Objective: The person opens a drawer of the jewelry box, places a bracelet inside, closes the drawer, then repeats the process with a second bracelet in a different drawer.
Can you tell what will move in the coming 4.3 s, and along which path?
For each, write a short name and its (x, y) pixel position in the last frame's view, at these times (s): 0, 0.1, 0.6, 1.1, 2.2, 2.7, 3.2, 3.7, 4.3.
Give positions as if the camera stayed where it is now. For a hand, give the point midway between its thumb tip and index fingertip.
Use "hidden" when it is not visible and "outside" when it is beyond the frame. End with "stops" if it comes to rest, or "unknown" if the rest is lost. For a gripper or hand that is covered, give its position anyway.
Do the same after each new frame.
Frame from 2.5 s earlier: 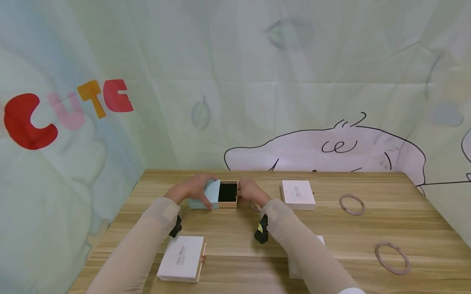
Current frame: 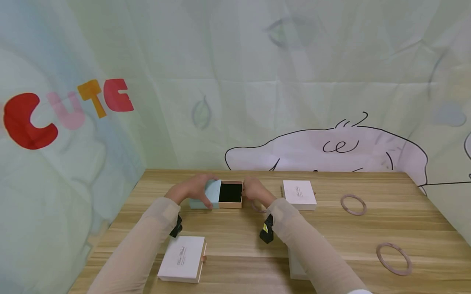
right hand: (236, 195) (237, 194) (238, 195) (240, 193) (241, 191) (244, 198) (246, 203) stops

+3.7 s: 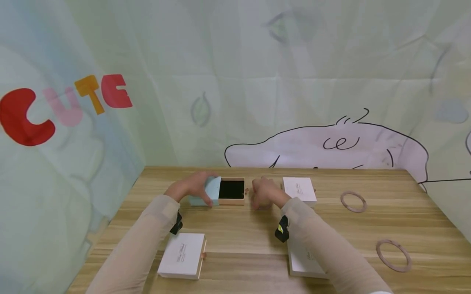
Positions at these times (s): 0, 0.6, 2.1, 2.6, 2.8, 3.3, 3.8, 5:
mauve bangle bracelet: (261, 201) (261, 200) (262, 191) (258, 188) (257, 187) (251, 186) (245, 185) (233, 186)
right hand: (247, 201) (249, 200) (247, 189) (242, 186) (241, 185) (235, 184) (229, 184) (219, 184)

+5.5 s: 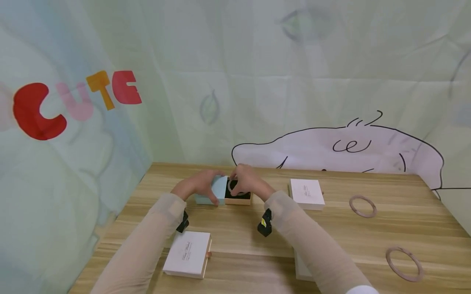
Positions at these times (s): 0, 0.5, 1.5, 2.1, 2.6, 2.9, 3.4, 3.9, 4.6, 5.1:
right hand: (223, 186) (223, 186) (224, 191) (223, 190) (221, 191) (220, 190) (225, 180) (236, 173) (247, 181) (249, 189)

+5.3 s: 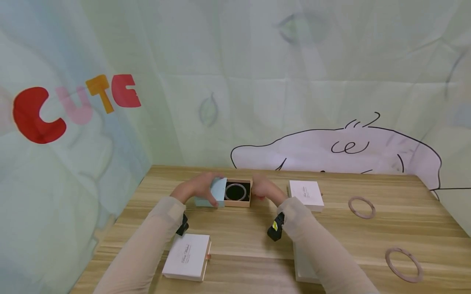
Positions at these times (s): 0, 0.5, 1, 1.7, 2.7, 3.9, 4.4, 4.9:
right hand: (249, 191) (247, 193) (245, 194) (244, 193) (242, 194) (239, 193) stops

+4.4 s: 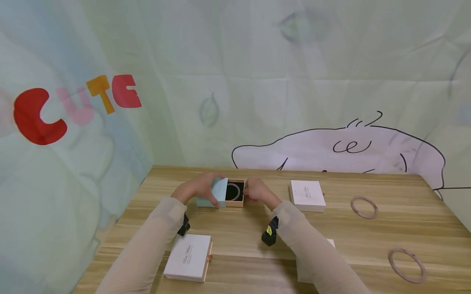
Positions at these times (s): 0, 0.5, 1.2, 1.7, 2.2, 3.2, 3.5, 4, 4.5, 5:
right hand: (238, 193) (237, 193) (235, 193) (233, 192) (231, 192) (226, 193) (224, 192) (223, 193) stops

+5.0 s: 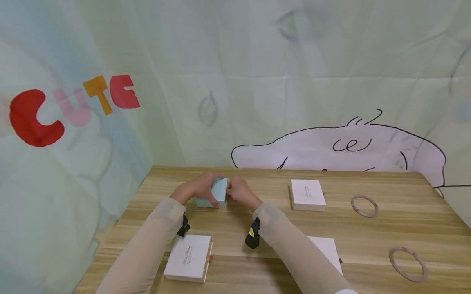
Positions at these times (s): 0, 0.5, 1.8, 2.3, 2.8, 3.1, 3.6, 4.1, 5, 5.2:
left hand: (214, 191) (214, 191) (231, 189) (243, 198) (255, 209) (264, 214) (283, 230) (300, 241) (317, 253) (317, 255)
right hand: (220, 193) (222, 193) (237, 190) (248, 199) (260, 208) (274, 213) (301, 220) (325, 229) (327, 254) (327, 255)

